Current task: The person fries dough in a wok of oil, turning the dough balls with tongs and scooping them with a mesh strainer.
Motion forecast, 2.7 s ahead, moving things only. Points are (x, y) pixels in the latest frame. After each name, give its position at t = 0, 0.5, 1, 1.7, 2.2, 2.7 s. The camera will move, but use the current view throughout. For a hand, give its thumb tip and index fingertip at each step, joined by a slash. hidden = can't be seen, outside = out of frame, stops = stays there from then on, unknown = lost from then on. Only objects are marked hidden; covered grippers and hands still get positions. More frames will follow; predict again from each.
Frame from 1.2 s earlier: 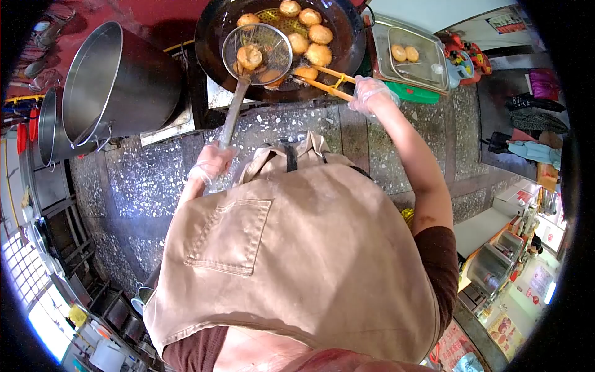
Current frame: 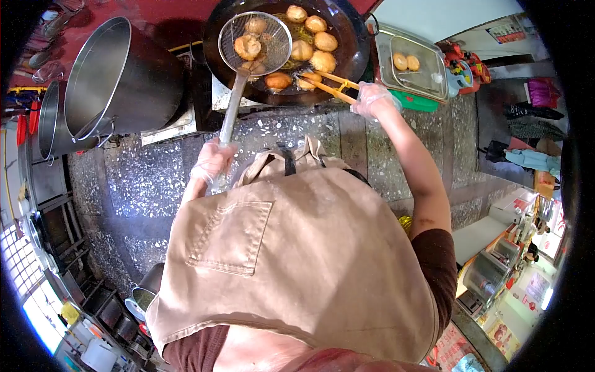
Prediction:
mesh strainer with metal handle: (251, 53) (219, 39) (224, 28) (223, 19) (231, 26) (233, 28)
orange tongs: (334, 86) (332, 87) (332, 87) (320, 96) (307, 94) (304, 93)
cracked fried dough ball: (247, 46) (213, 32) (219, 21) (220, 13) (228, 20) (229, 23)
golden fried dough ball: (309, 80) (306, 80) (308, 77) (299, 77) (295, 74) (294, 76)
left hand: (236, 147)/(231, 149) (219, 132)/(215, 134) (218, 123)/(215, 125) (186, 106)/(185, 108) (190, 110)/(187, 111) (194, 109)/(191, 111)
right hand: (355, 106)/(364, 93) (353, 110)/(363, 96) (352, 109)/(363, 96) (339, 124)/(353, 112) (315, 117)/(330, 114) (317, 119)/(330, 115)

